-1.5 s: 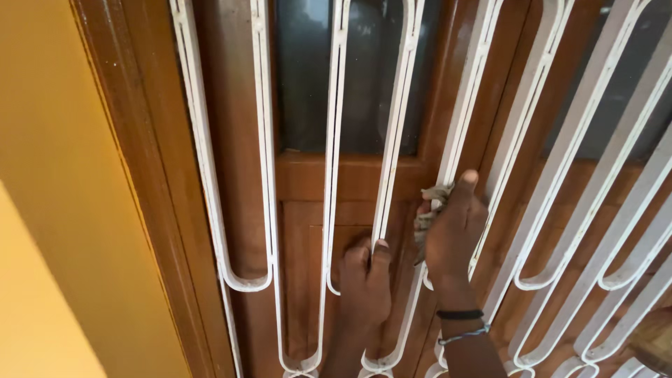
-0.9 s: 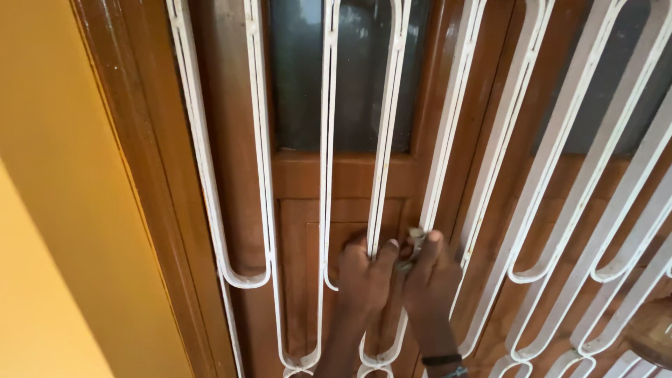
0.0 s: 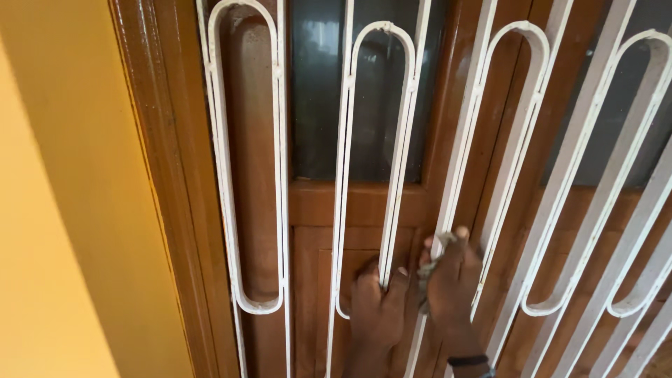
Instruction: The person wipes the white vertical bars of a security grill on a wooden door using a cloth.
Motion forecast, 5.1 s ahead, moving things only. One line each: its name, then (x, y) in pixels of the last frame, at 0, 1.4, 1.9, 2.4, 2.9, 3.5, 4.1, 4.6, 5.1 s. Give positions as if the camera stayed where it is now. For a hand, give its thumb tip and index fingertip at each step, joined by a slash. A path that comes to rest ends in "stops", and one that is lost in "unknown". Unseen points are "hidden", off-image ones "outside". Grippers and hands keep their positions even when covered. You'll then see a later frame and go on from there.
crumpled grey cloth: (430, 267) (428, 255) (429, 283) (440, 233) (455, 145) (448, 247) (387, 182) (406, 142) (402, 114)
left hand: (402, 270)/(400, 290) (404, 271)/(385, 279) (402, 278)/(401, 283) (402, 279)/(402, 276) (401, 279)/(401, 287) (379, 266)/(396, 283) (376, 267)/(384, 266) (379, 266)/(388, 269) (380, 270)/(385, 262)
right hand: (463, 229)/(432, 235) (451, 223)/(430, 233) (446, 242)/(425, 254) (466, 193)/(442, 202) (494, 93)/(461, 125) (475, 208)/(458, 218) (404, 151)/(383, 173) (446, 55)/(399, 106) (461, 24)/(400, 73)

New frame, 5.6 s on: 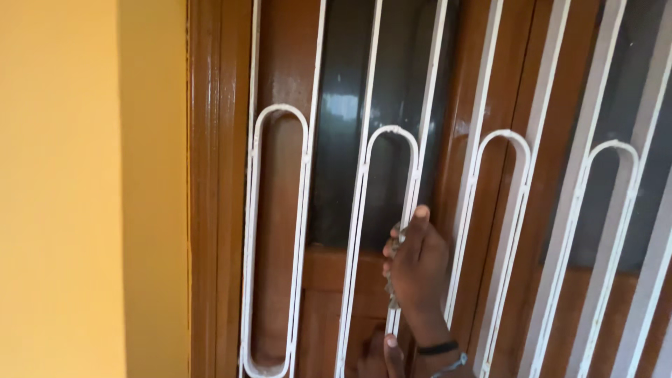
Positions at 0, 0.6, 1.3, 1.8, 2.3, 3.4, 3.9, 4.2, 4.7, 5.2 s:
crumpled grey cloth: (396, 262) (395, 257) (403, 223) (409, 184) (409, 174) (403, 227) (393, 264) (406, 206) (387, 301) (381, 338)
left hand: (380, 330)/(373, 322) (393, 341)/(379, 317) (370, 148)/(379, 174) (366, 147)/(375, 174) (369, 146)/(383, 176) (368, 158)/(377, 170) (367, 158)/(376, 172) (368, 159)/(377, 173) (361, 221)/(369, 235) (351, 274)/(363, 299)
right hand: (422, 207)/(393, 238) (418, 210)/(393, 237) (426, 168)/(403, 204) (434, 113)/(417, 138) (436, 114)/(405, 156) (443, 161)/(399, 197) (418, 224)/(391, 257) (436, 149)/(402, 185) (408, 256)/(389, 284) (406, 317)/(384, 341)

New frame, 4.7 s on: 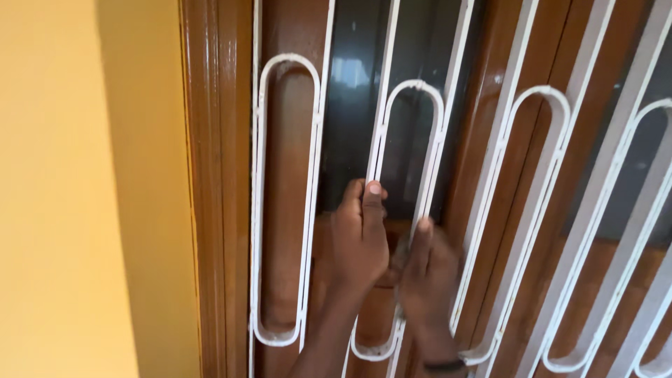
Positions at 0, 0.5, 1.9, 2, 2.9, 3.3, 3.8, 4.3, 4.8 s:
crumpled grey cloth: (400, 268) (391, 304) outside outside outside outside outside outside outside
left hand: (374, 183)/(382, 199) (362, 239)/(373, 266) (359, 279)/(366, 300) (358, 281)/(367, 297) (353, 323)/(358, 337) outside outside stops
right hand: (424, 221)/(402, 250) (418, 284)/(393, 307) (411, 355)/(382, 372) (419, 341)/(392, 351) (407, 365)/(381, 371) (410, 341)/(388, 357) (416, 354)/(395, 364) (405, 370)/outside outside

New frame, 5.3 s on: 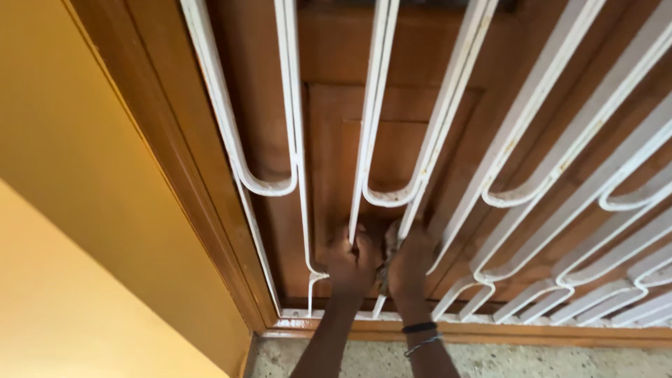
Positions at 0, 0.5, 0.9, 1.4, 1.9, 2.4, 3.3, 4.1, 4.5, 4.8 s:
crumpled grey cloth: (390, 252) (391, 250) (395, 238) (392, 244) (396, 240) (394, 241) (397, 245) (389, 256) (396, 242) (389, 259)
left hand: (361, 235)/(363, 233) (363, 239)/(368, 245) (364, 240)/(367, 252) (363, 236)/(364, 249) (362, 238)/(365, 246) (363, 237)/(364, 244) (362, 233)/(365, 247) (362, 237)/(366, 244) (364, 237)/(364, 247) (364, 235)/(366, 234)
right hand: (404, 222)/(395, 230) (417, 216)/(393, 232) (431, 198)/(401, 220) (427, 207)/(399, 219) (427, 200)/(402, 213) (419, 203)/(397, 215) (426, 208)/(406, 219) (412, 221)/(391, 229) (431, 211)/(390, 219) (420, 224)/(395, 223)

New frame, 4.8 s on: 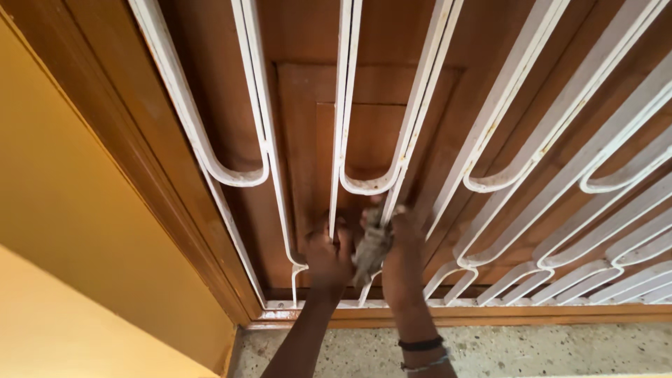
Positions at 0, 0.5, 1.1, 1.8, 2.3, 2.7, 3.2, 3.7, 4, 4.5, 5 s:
crumpled grey cloth: (371, 247) (389, 249) (505, 148) (425, 263) (380, 215) (382, 202) (399, 60) (321, 176) (334, 34) (304, 43) outside
left hand: (345, 223)/(347, 221) (343, 226)/(343, 224) (339, 224)/(345, 229) (341, 226)/(343, 218) (340, 229)/(344, 223) (337, 231)/(341, 220) (349, 234)/(331, 211) (235, 105)/(200, 65) (271, 69)/(266, 69) (261, 55)/(274, 60) (273, 72)/(287, 78)
right hand: (401, 210)/(376, 209) (399, 224)/(400, 214) (423, 172)/(430, 163) (385, 278)/(387, 240) (402, 196)/(408, 170) (412, 189)/(401, 169) (436, 44)/outside (335, 150)/(338, 122) outside outside outside

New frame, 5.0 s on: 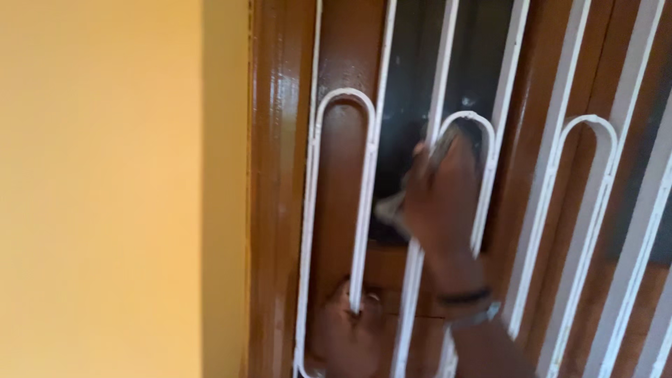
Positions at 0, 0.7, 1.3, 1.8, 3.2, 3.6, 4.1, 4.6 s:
crumpled grey cloth: (412, 189) (410, 328) (405, 208) (383, 163) (334, 209) (352, 209) (343, 175) (338, 194)
left hand: (370, 296)/(377, 299) (371, 303)/(366, 300) (389, 98)/(371, 58) (411, 27)/(377, 80) (394, 77)/(370, 71) (386, 96)/(368, 88) (391, 93)/(361, 116) (404, 105)/(369, 91)
right hand: (422, 146)/(433, 150) (402, 310)/(412, 297) (425, 158)/(423, 169) (398, 141)/(407, 112) (365, 139)/(388, 94) (344, 193)/(339, 170) (342, 120)/(382, 84) (345, 131)/(371, 117)

